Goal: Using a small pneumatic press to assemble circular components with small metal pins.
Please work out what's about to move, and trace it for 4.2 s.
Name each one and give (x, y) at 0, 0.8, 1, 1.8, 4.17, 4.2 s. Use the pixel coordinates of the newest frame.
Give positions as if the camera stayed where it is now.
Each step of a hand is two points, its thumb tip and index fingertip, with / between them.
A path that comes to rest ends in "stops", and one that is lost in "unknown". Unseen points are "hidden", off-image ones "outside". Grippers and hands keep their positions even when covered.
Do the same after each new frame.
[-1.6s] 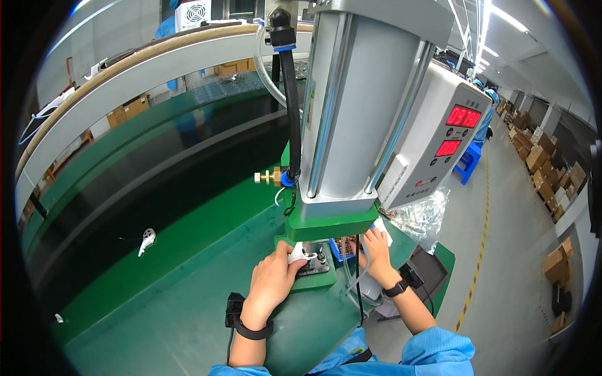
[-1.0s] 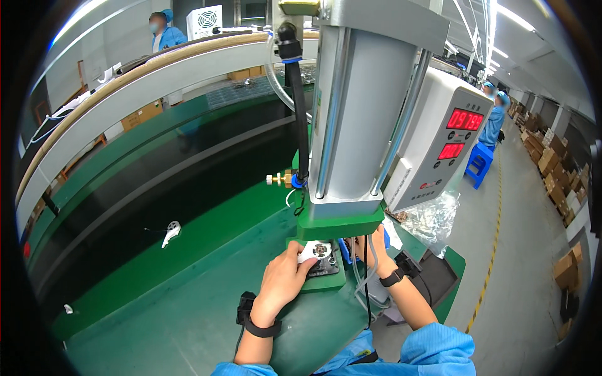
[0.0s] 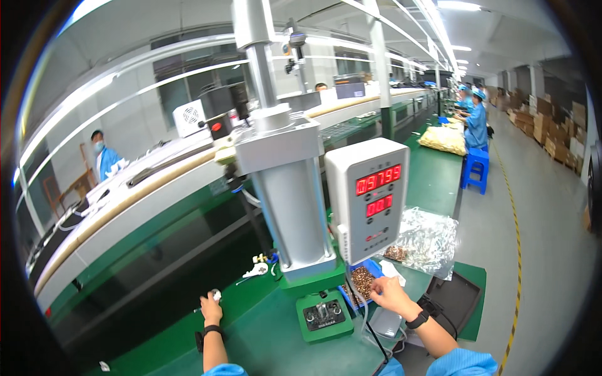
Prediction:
white round plastic component with tail: (215, 296) (313, 298) (317, 299) (314, 302) (308, 311) (309, 311)
left hand: (217, 302)/(212, 293) (300, 301)/(302, 293) (306, 303)/(306, 295) (315, 316)/(304, 300) (312, 314)/(303, 308) (313, 314)/(303, 309)
right hand: (373, 291)/(374, 290) (383, 300)/(383, 296) (392, 301)/(393, 298) (373, 309)/(373, 305) (369, 294)/(367, 285) (369, 291)/(368, 283)

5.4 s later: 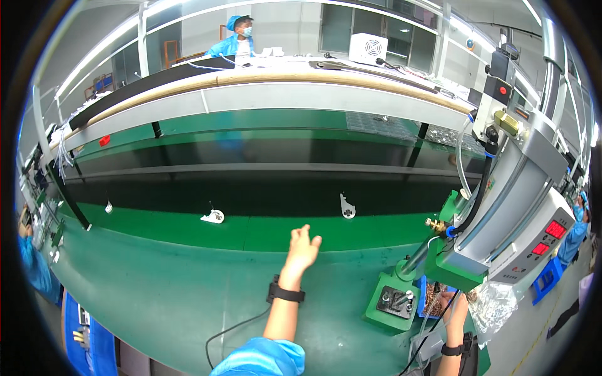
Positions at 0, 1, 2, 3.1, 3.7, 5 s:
white round plastic component with tail: (214, 217) (376, 247) (447, 290) (437, 289) (440, 287) (432, 287)
left hand: (318, 238)/(305, 225) (342, 247)/(341, 237) (396, 287)/(398, 274) (394, 289)/(393, 283) stops
right hand: (444, 299)/(447, 296) (440, 310)/(443, 307) (442, 323)/(445, 320) (448, 317)/(452, 312) (416, 293)/(419, 288) (436, 316)/(444, 307)

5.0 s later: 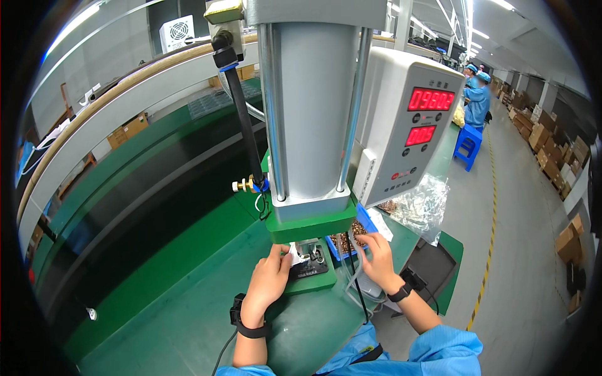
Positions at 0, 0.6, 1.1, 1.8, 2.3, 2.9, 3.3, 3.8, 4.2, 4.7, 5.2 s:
white round plastic component with tail: (295, 255) (303, 255) (237, 233) (150, 271) stops
white round plastic component with tail: (92, 314) (92, 314) (92, 314) (92, 314) (99, 301) (107, 305) (127, 316) (109, 316) (141, 362) (179, 352) (158, 356)
left hand: (289, 256)/(286, 253) (288, 257)/(285, 253) (241, 236)/(239, 233) (140, 290)/(134, 289) (124, 301)/(115, 293) (130, 298)/(129, 296) (139, 304)/(129, 303) (145, 277)/(139, 279) (204, 287)/(197, 274) (218, 309)/(204, 296) (204, 316)/(184, 305)
right hand: (360, 250)/(361, 239) (356, 242)/(359, 236) (356, 236)/(359, 232) (368, 230)/(368, 226) (385, 233)/(386, 226) (389, 231)/(390, 222) (380, 235)/(382, 227) (376, 240)/(376, 233) (386, 246)/(385, 242) (384, 247)/(383, 243) (389, 249)/(389, 244)

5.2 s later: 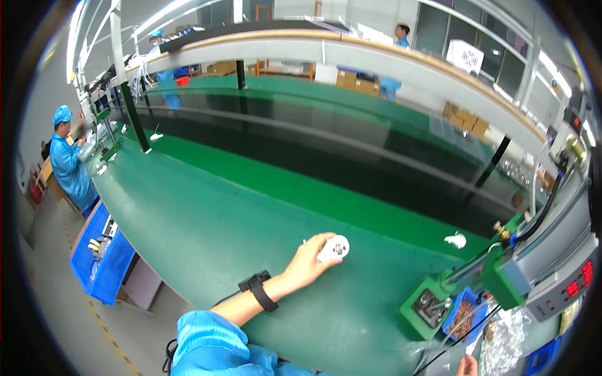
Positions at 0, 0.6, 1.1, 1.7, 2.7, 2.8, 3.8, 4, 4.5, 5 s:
white round plastic component with tail: (334, 248) (439, 289) (453, 297) (438, 296) (447, 297) (447, 296) (446, 293) (444, 292) (446, 296) (449, 298)
left hand: (339, 260)/(334, 237) (422, 306)/(433, 272) (444, 309)/(445, 287) (426, 304)/(433, 282) (437, 303)/(443, 278) (434, 302)/(444, 275) (439, 300)/(441, 287) stops
right hand: (464, 360)/(467, 356) outside/(456, 374) outside outside (452, 368)/(456, 367) (451, 354)/(457, 353) (464, 353)/(467, 347) (458, 341)/(462, 335) (449, 305)/(450, 300) (477, 333)/(492, 323)

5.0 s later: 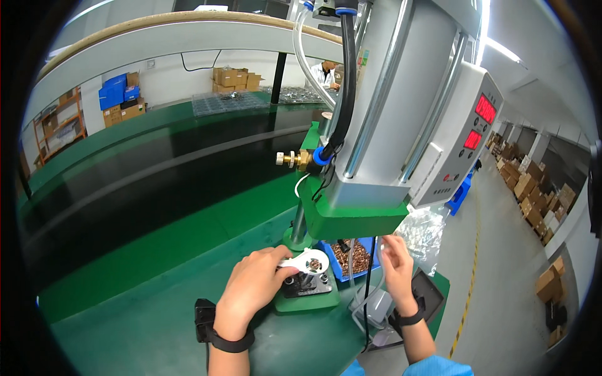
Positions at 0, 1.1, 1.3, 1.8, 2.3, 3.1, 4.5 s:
white round plastic component with tail: (309, 262) (308, 259) (300, 247) (170, 230) (192, 219) stops
left hand: (295, 270)/(287, 260) (289, 255)/(289, 256) (278, 241)/(282, 246) (212, 233)/(189, 218) (229, 243)/(214, 242) (227, 245)/(212, 245) (159, 248)/(146, 244)
right hand: (376, 253)/(381, 235) (343, 264)/(344, 253) (346, 257)/(348, 256) (357, 261)/(359, 259) (361, 261)/(362, 259) (360, 266)/(360, 263) (373, 275)/(375, 273)

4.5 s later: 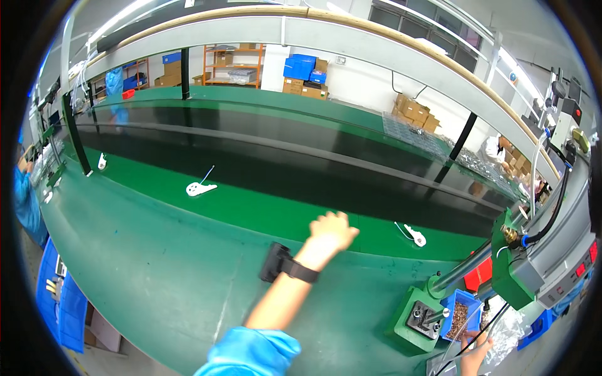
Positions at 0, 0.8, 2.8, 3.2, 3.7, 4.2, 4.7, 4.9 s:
white round plastic component with tail: (198, 189) (193, 183) (322, 309) (322, 309) (322, 309) (322, 309) (326, 307) (405, 298)
left hand: (352, 232)/(335, 221) (219, 194)/(203, 185) (169, 324)/(166, 323) (224, 220)/(226, 217) (135, 234)/(147, 226) (141, 97)/(156, 88) (324, 320)/(330, 290) (398, 318)/(403, 282)
right hand: (464, 339)/(468, 338) (457, 355)/(461, 353) (468, 359)/(471, 352) outside outside outside outside outside

